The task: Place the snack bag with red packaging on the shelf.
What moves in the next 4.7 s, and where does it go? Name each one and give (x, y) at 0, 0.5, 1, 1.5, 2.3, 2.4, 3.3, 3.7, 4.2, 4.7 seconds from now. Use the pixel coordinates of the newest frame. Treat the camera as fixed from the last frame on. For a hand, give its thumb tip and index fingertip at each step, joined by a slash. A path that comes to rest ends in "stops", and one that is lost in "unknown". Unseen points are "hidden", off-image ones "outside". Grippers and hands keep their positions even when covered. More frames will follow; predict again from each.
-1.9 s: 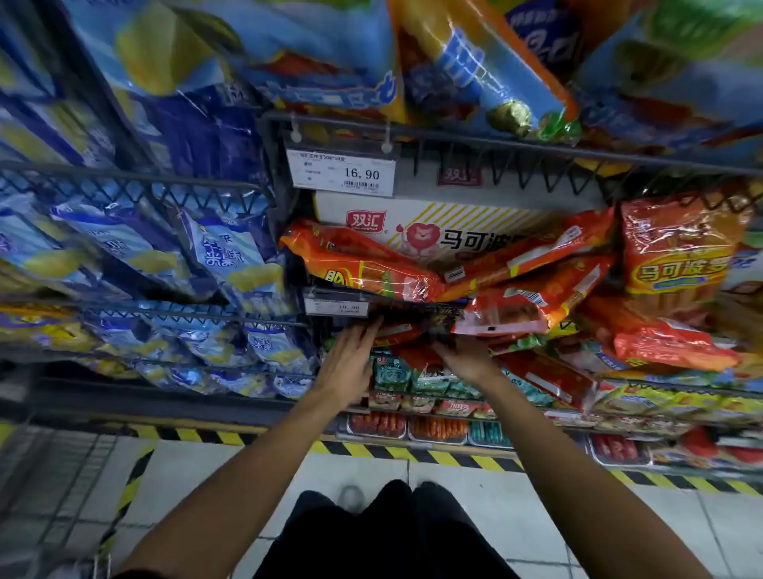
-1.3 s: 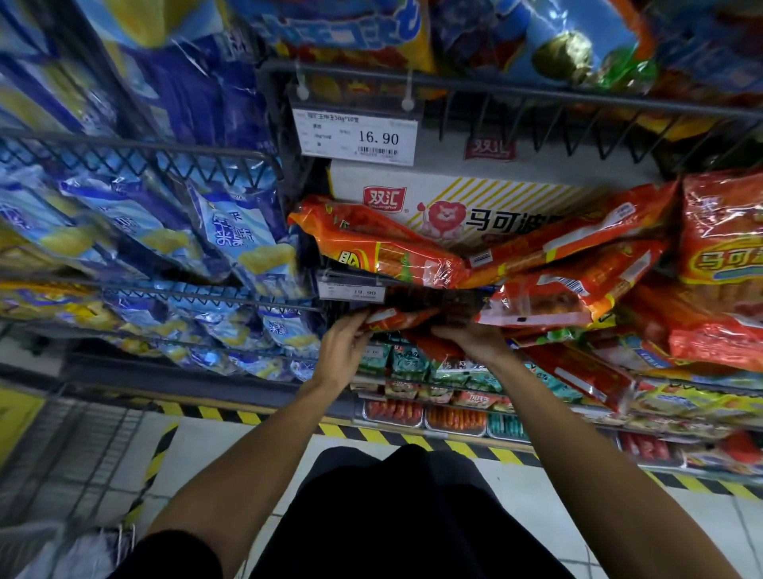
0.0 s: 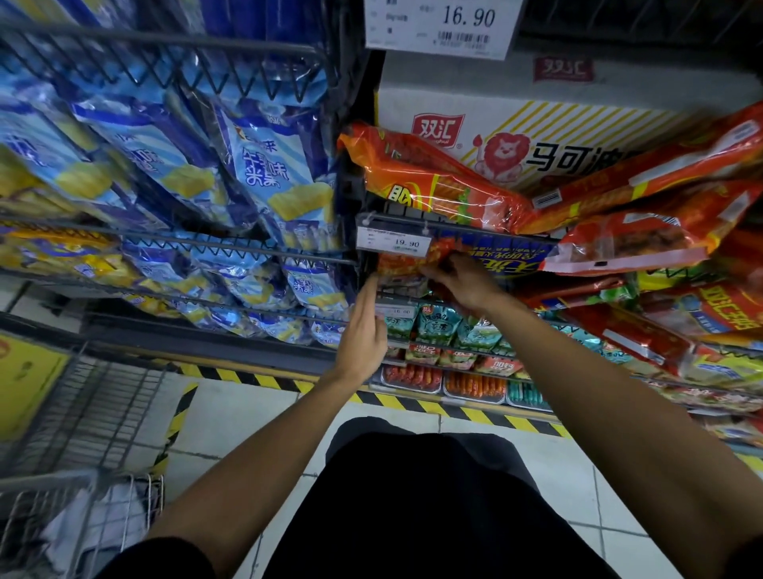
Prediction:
red sausage snack bag: (447, 293) (447, 293) (447, 293) (447, 293) (479, 276) (480, 277) (483, 309) (486, 329) (477, 321) (482, 270)
left hand: (380, 314)/(374, 275) (380, 325)/(389, 279) (383, 330)/(399, 285) (424, 327)/(432, 287) (459, 297)/(444, 287) (459, 296)/(448, 299) (443, 339)/(448, 344) (455, 343)/(451, 301) (460, 343)/(448, 312) (456, 294)/(441, 268)
right hand: (422, 267)/(431, 268) (425, 250)/(431, 260) (422, 265)/(433, 284) (518, 294)/(509, 284) (510, 298)/(515, 284) (502, 298)/(508, 287) (514, 337)/(520, 320) (507, 339)/(516, 312) (489, 343)/(485, 325) (496, 290)/(497, 283)

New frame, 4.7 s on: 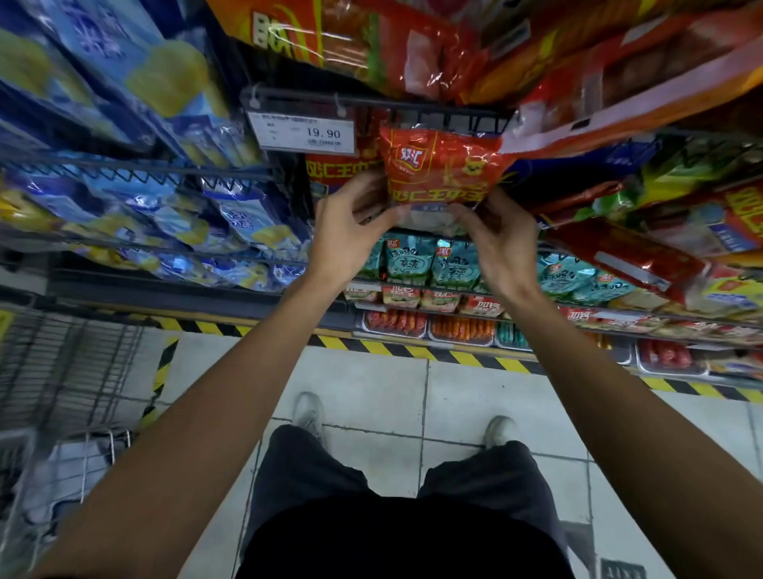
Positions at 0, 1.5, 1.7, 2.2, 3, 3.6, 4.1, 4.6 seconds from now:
red sausage snack bag: (584, 203) (584, 203) (584, 203) (584, 203) (589, 207) (530, 281) (502, 297) (496, 280)
left hand: (403, 212)/(387, 180) (378, 228)/(397, 177) (381, 229)/(396, 177) (431, 261)/(439, 217) (530, 229)/(526, 187) (466, 274)/(490, 234) (477, 295)/(508, 249) (475, 307)/(457, 265)
right hand: (455, 205)/(458, 197) (455, 180)/(455, 208) (457, 191)/(454, 201) (507, 256)/(517, 227) (556, 265)/(591, 219) (551, 319)/(615, 241) (494, 314)/(501, 274) (502, 309)/(507, 279)

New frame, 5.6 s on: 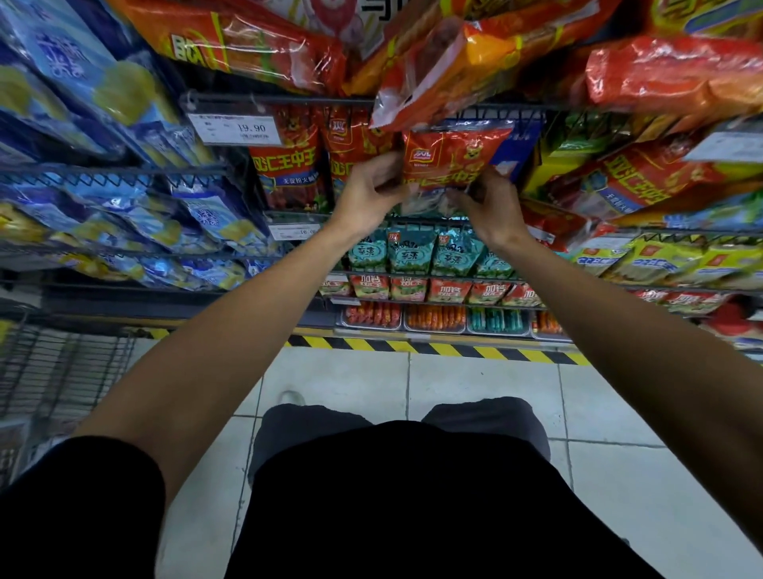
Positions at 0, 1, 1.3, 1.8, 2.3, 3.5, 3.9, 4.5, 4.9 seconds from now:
red sausage snack bag: (551, 227) (551, 227) (551, 227) (551, 227) (551, 227) (538, 217) (520, 227) (539, 187) (518, 180)
left hand: (412, 191)/(407, 159) (386, 208)/(399, 167) (378, 206)/(385, 160) (354, 203)/(365, 160) (342, 215)/(358, 170) (503, 236)/(513, 192) (512, 194)/(510, 186) (502, 207)/(496, 187) (484, 201)/(483, 188)
right hand: (450, 190)/(461, 176) (442, 176)/(449, 206) (437, 188)/(467, 158) (400, 218)/(411, 158) (397, 223)/(394, 166) (559, 233)/(567, 201) (555, 223)/(543, 219) (564, 207)/(572, 184) (545, 194)/(550, 174)

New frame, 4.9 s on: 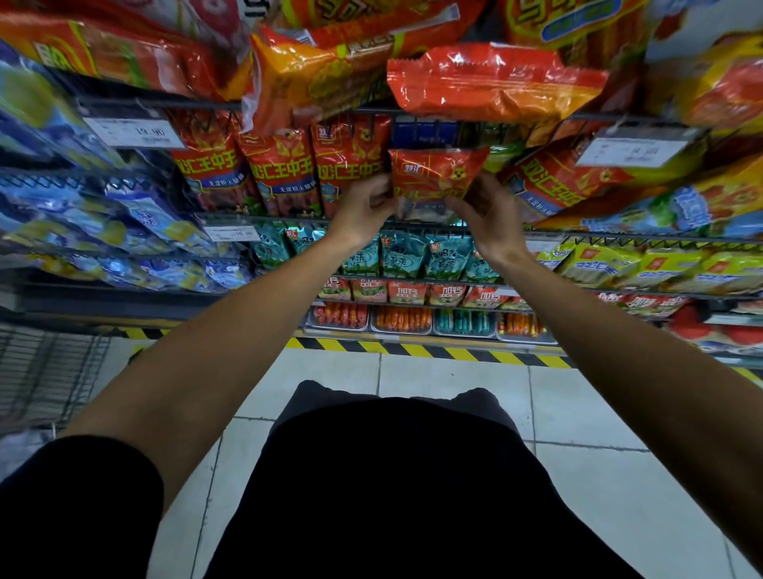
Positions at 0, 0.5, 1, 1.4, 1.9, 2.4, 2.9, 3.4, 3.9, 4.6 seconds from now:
red sausage snack bag: (432, 184) (429, 169) (422, 169) stops
red sausage snack bag: (554, 183) (554, 183) (554, 183) (554, 183) (554, 183) (554, 183) (539, 183) (497, 188) (496, 173) (491, 173)
left hand: (398, 204)/(401, 191) (398, 190)/(387, 216) (376, 208)/(378, 181) (378, 209)/(389, 168) (392, 191)/(406, 145) (400, 204)/(412, 161) (501, 218)/(493, 162) (485, 209)/(469, 182) (463, 211)/(460, 211) (458, 215)/(477, 176)
right hand: (451, 198)/(461, 178) (452, 178)/(453, 201) (442, 174)/(444, 200) (443, 189)/(457, 162) (423, 195)/(445, 145) (466, 214)/(473, 178) (559, 224)/(575, 203) (517, 207)/(520, 194) (521, 186)/(534, 217) (525, 189)/(527, 191)

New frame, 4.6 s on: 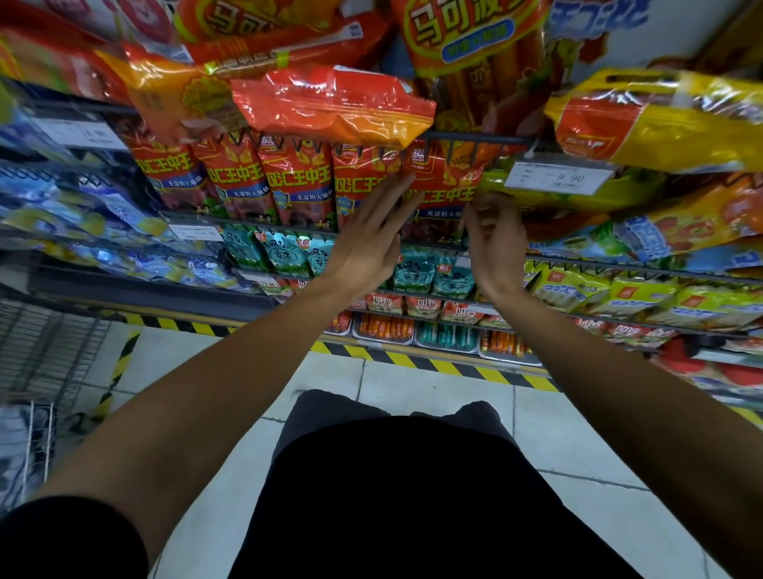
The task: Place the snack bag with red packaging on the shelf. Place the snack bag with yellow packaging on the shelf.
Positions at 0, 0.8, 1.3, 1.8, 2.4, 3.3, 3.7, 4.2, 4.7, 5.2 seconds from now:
yellow and blue snack bag: (572, 238) (572, 238) (572, 238) (572, 238) (560, 229) (569, 286) (558, 297) (523, 281) (519, 293) (520, 268)
left hand: (396, 230)/(415, 192) (393, 221)/(408, 173) (393, 236)/(414, 183) (485, 274)/(516, 224) (547, 250)/(535, 224) (575, 291)/(560, 266) (565, 296)/(554, 279) (511, 276)/(507, 275) (492, 311)/(486, 259) (495, 293)/(487, 264)
right hand: (468, 208)/(475, 210) (443, 231)/(452, 177) (452, 245)/(468, 191) (561, 292)/(601, 264) (600, 283)/(607, 246) (595, 306)/(591, 281) (594, 315)/(590, 289) (564, 303)/(556, 292) (546, 309)/(558, 276) (530, 309)/(538, 281)

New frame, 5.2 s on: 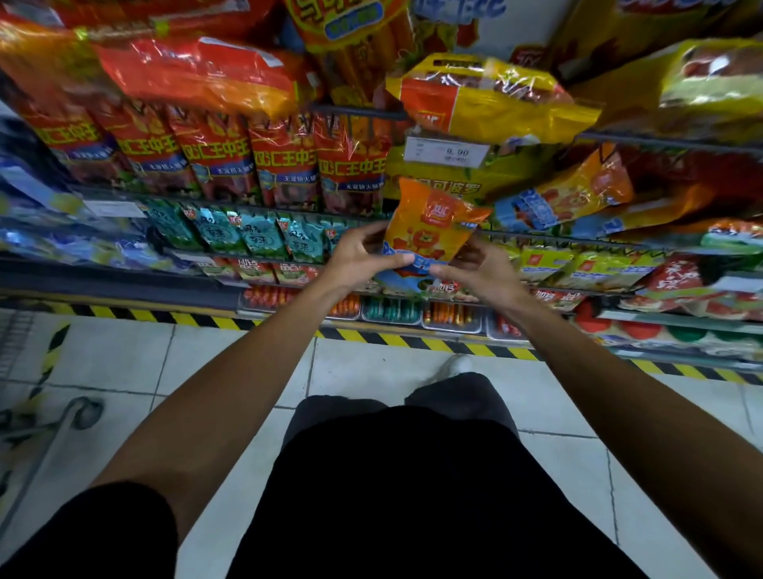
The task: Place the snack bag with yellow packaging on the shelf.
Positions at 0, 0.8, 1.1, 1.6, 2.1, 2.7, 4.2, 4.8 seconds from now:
yellow and blue snack bag: (427, 236) (425, 191) (428, 191) (416, 188) stops
yellow and blue snack bag: (563, 195) (563, 195) (563, 195) (563, 195) (563, 195) (563, 195) (515, 179) (497, 179)
left hand: (406, 260)/(400, 234) (402, 207)/(403, 191) (397, 227)/(399, 187) (372, 215)/(387, 184) (377, 217)/(407, 174) (375, 220)/(409, 175) (490, 195)/(474, 186) (465, 195)/(459, 181)
right hand: (435, 273)/(442, 247) (442, 212)/(444, 201) (451, 186)/(458, 221) (439, 181)/(448, 217) (426, 208)/(450, 172) (437, 197)/(444, 200) (537, 213)/(549, 198) (512, 198)/(510, 203)

